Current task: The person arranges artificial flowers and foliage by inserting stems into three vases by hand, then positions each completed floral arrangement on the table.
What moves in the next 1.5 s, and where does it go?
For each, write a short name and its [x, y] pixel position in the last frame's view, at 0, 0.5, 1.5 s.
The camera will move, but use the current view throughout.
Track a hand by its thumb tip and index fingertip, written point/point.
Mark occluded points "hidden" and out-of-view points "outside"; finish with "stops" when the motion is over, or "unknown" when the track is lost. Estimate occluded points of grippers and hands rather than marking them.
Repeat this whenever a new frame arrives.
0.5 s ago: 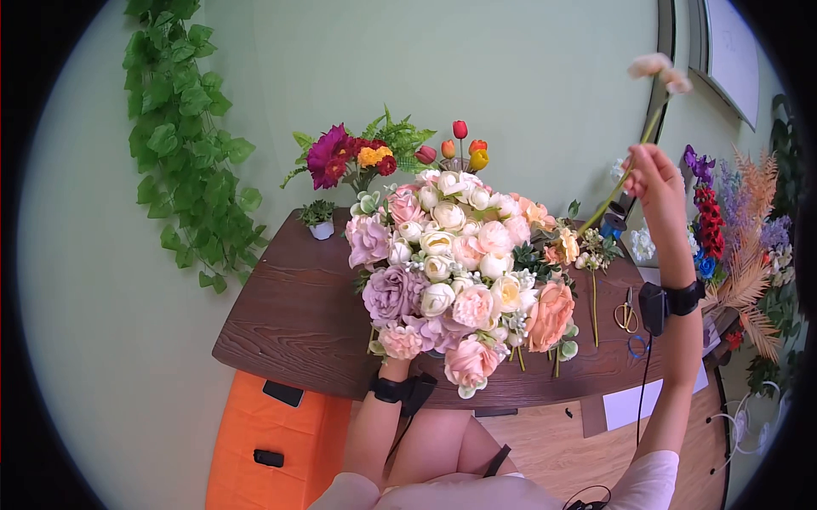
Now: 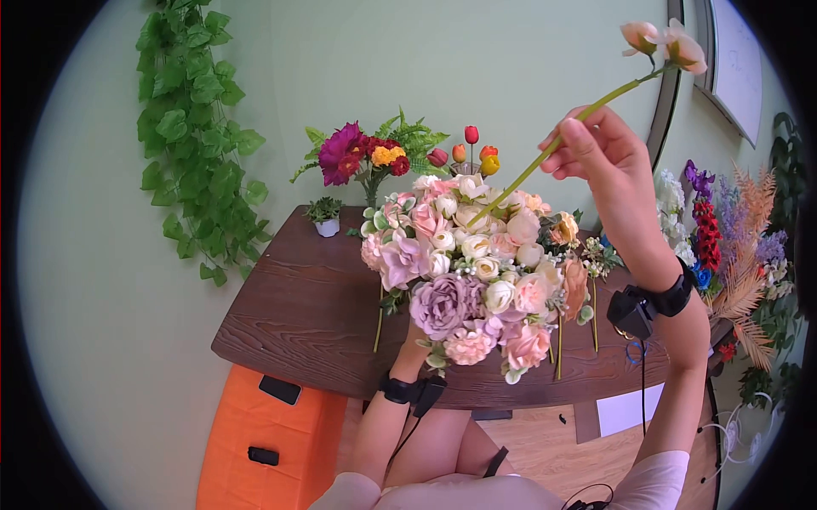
pale pink flower stem: [600, 103] [575, 94] [474, 136]
right hand: [576, 121]/[565, 130] [533, 139]/[536, 154] [463, 200]/[479, 204]

